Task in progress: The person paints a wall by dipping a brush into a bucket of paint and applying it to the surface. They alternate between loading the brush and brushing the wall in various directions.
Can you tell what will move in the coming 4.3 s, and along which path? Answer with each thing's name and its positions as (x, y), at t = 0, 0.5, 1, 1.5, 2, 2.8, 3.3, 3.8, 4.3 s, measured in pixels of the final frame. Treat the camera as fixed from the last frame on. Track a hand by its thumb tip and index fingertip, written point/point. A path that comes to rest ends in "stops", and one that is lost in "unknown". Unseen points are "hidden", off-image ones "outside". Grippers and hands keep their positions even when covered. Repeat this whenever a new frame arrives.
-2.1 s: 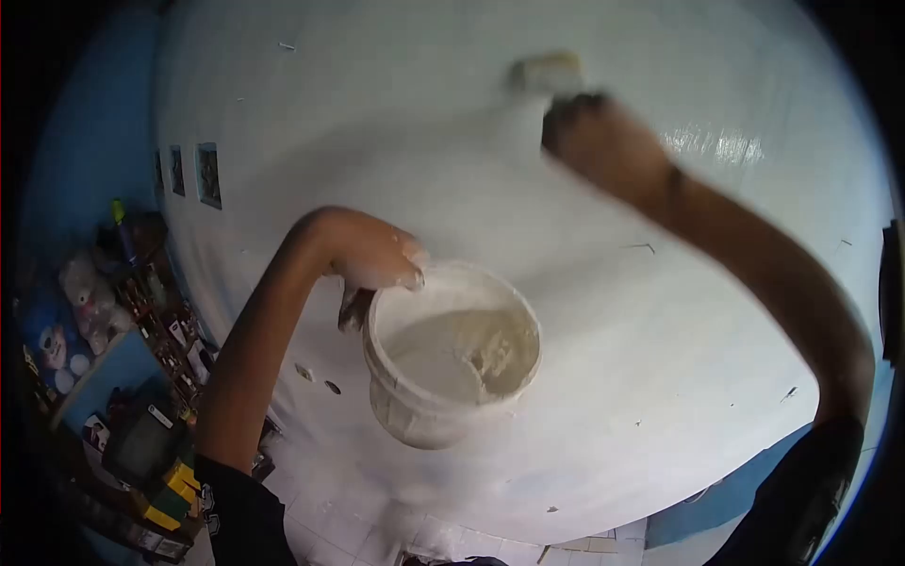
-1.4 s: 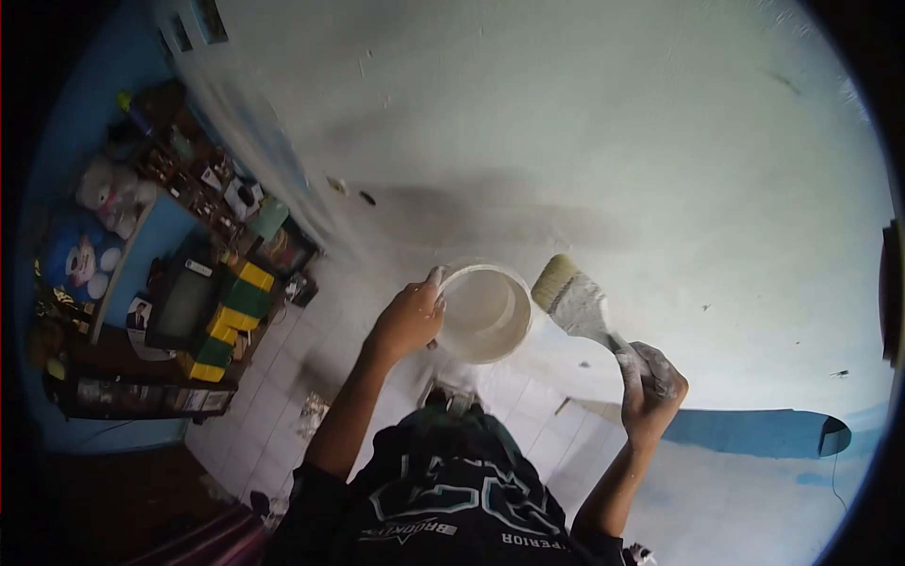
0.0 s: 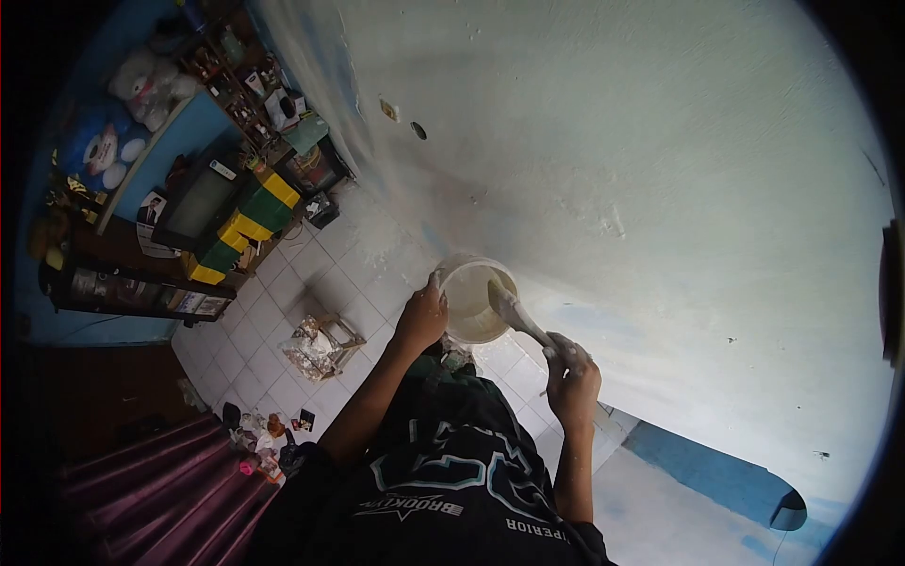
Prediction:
white plastic paint bucket: (475, 299) (478, 302) (484, 301) (479, 309) (474, 311) (470, 310) (484, 312) (496, 318) (496, 314)
wide paintbrush: (519, 317) (525, 326) (518, 330) (510, 337) (501, 341) (501, 328) (510, 328) stops
left hand: (443, 299)/(434, 274) (445, 302)/(438, 276) (452, 299)/(444, 275) (446, 303)/(442, 282) (444, 305)/(442, 285) (439, 307)/(433, 286) (461, 314)/(457, 293) (477, 319)/(471, 302) (482, 316)/(475, 302)
right hand: (551, 349)/(555, 336) (560, 363)/(548, 361) (548, 373)/(536, 370) (522, 380)/(525, 377) (513, 379)/(520, 372) (512, 369)/(519, 352) (522, 357)/(526, 349) (524, 353)/(526, 348) (520, 346)/(514, 347)

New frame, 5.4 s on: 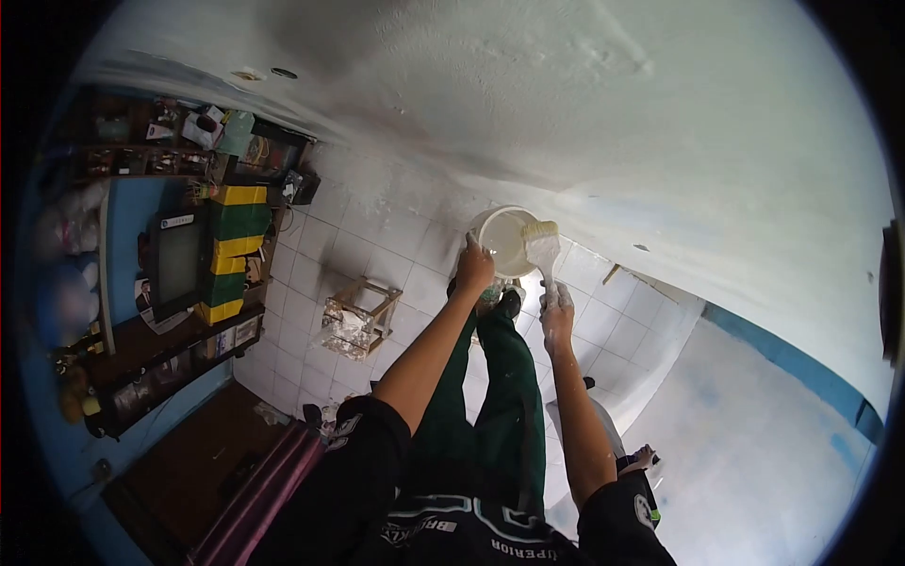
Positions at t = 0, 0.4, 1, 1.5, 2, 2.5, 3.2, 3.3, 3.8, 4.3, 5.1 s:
white plastic paint bucket: (508, 242) (524, 258) (522, 277) (521, 276) (525, 281) (518, 274) (519, 275) (521, 277) (534, 275) (689, 350) (718, 437)
wide paintbrush: (544, 255) (562, 293) (575, 329) (569, 324) (564, 315) (565, 317) (564, 318) (577, 319) (688, 472) hidden hidden
left hand: (484, 250)/(470, 236) (494, 264)/(479, 247) (493, 283)/(480, 270) (486, 289)/(470, 263) (492, 296)/(480, 267) (484, 288)/(470, 263) (485, 289)/(468, 261) (487, 290)/(471, 262) (478, 272)/(466, 237) (667, 310)/(642, 238) (736, 411)/(710, 338)
right hand: (550, 285)/(542, 285) (568, 330)/(559, 327) (578, 377)/(574, 366) (581, 372)/(590, 350) (580, 367)/(586, 344) (585, 367)/(592, 346) (581, 372)/(586, 351) (587, 374)/(594, 353) (697, 508)/(716, 481) unknown

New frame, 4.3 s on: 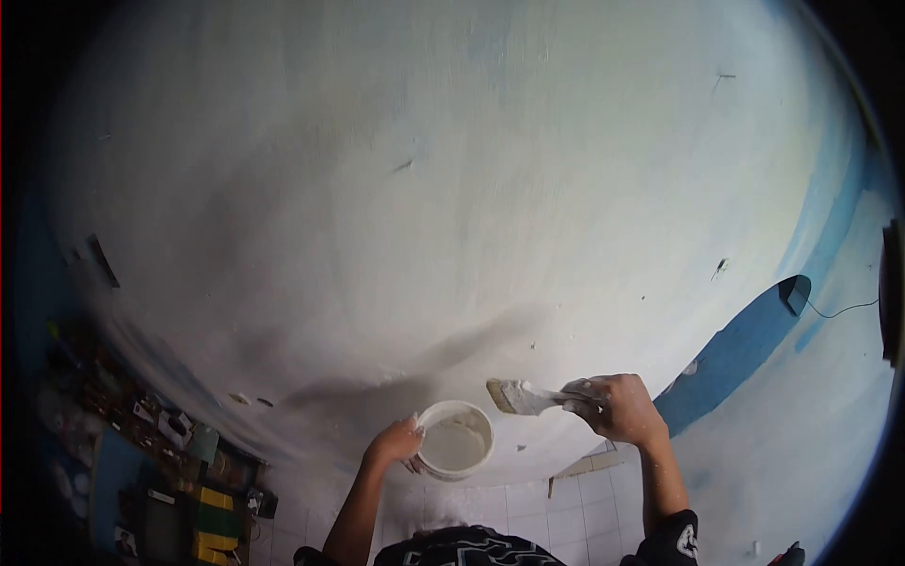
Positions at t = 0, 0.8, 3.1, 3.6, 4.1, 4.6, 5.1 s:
white plastic paint bucket: (454, 440) (466, 447) (440, 438) (443, 436) (438, 440) stops
wide paintbrush: (530, 399) outside outside outside outside outside outside
right hand: (574, 406)/(574, 392) (540, 11)/(517, 22) (531, 34)/(527, 26) outside (581, 29)/(578, 29) outside (548, 25)/(547, 29)

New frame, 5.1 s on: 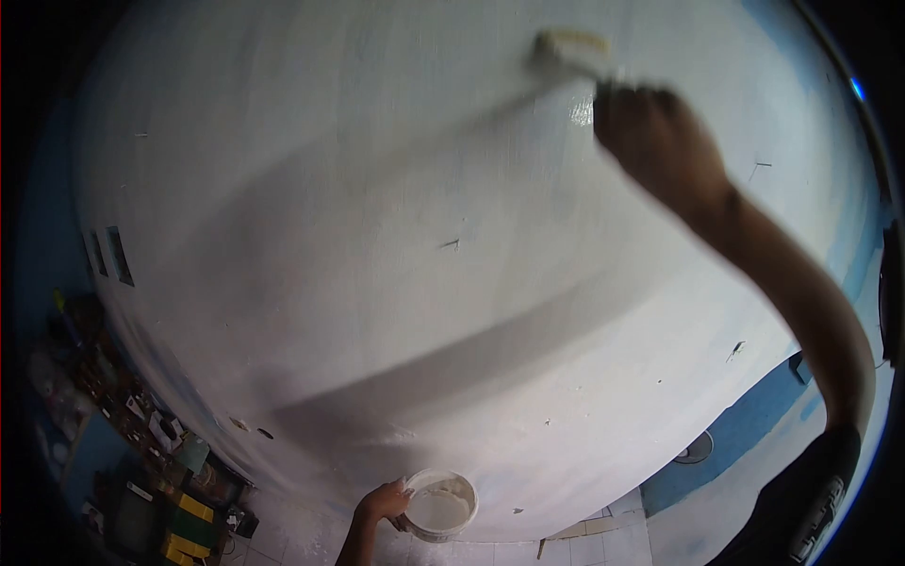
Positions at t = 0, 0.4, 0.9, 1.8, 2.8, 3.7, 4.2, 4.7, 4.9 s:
white plastic paint bucket: (440, 505) (443, 506) (431, 504) (422, 508) (401, 507) (399, 523) (402, 519) (396, 510) (396, 512)
wide paintbrush: (584, 61) (562, 137) (522, 19) hidden hidden (413, 513) (416, 516) (407, 508) (396, 512)
left hand: (412, 490)/(406, 486) (415, 490)/(412, 486) (404, 490)/(398, 484) (394, 495)/(391, 492) (373, 493)/(368, 489) (372, 523)/(363, 513) (381, 528)/(370, 512) (375, 522)/(364, 504) (369, 521)/(359, 506)
right hand: (620, 120)/(619, 124) (605, 91)/(622, 88) (564, 68)/(570, 65) outside outside (438, 514)/(451, 511) (414, 532)/(420, 530) (415, 514)/(421, 507) (422, 519)/(423, 509)

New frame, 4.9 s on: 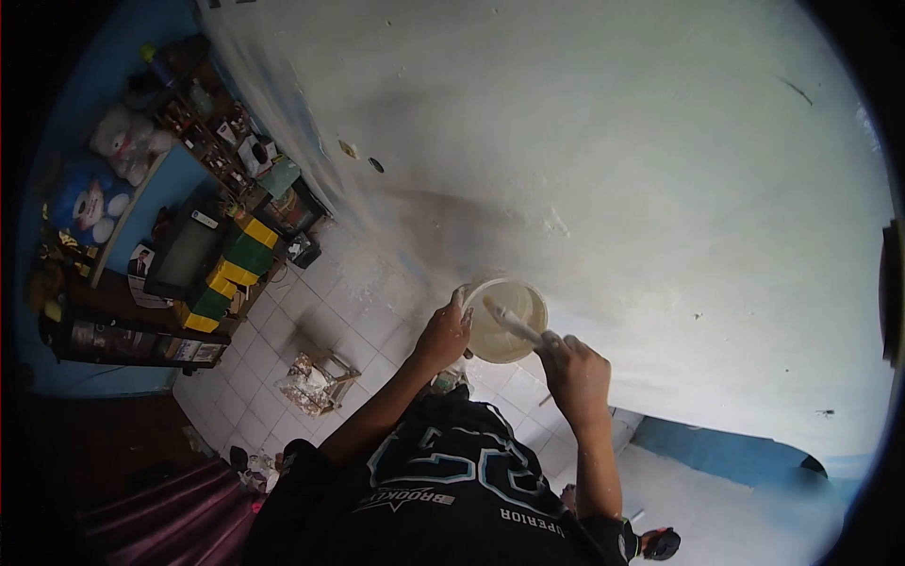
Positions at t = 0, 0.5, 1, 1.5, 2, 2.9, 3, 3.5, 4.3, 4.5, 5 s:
white plastic paint bucket: (505, 317) (507, 301) (522, 294) (532, 302) (534, 296) (553, 277) (546, 281) (538, 284) (527, 288) (528, 296) (527, 297)
wide paintbrush: (518, 325) (567, 319) (635, 318) (680, 297) (652, 300) (821, 215) hidden hidden hidden hidden hidden
left hand: (469, 315)/(465, 291) (472, 285)/(460, 262) (494, 259)/(481, 245) (506, 262)/(497, 254) (510, 257)/(503, 244) (532, 226)/(524, 213) (527, 228)/(518, 213) unknown
right hand: (543, 350)/(551, 339) (603, 358)/(609, 342) (684, 371)/(692, 352) (743, 348)/(743, 333) (715, 338)/(684, 328) (848, 317)/(843, 300) unknown

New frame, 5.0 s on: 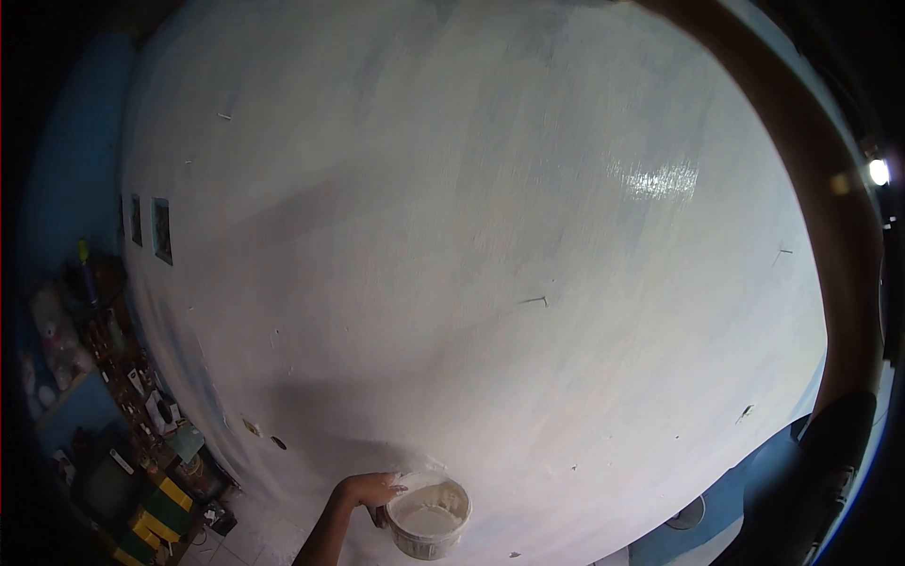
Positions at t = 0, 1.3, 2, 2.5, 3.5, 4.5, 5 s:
white plastic paint bucket: (427, 516) (405, 517) (404, 522) (413, 527) (423, 525) (411, 544) (401, 550)
wide paintbrush: hidden hidden (537, 53) (542, 33) hidden (506, 268) (464, 301)
left hand: (405, 493)/(402, 493) (380, 492)/(378, 493) (379, 499)/(376, 499) (389, 503)/(386, 504) (400, 501)/(396, 499) (387, 520)/(380, 513) (378, 527)/(372, 520)
right hand: (615, 1)/outside (520, 22)/(518, 12) (583, 27)/(590, 16) (561, 73)/(559, 70) (627, 69)/(639, 65) (496, 334)/(494, 322) (490, 295)/(490, 290)

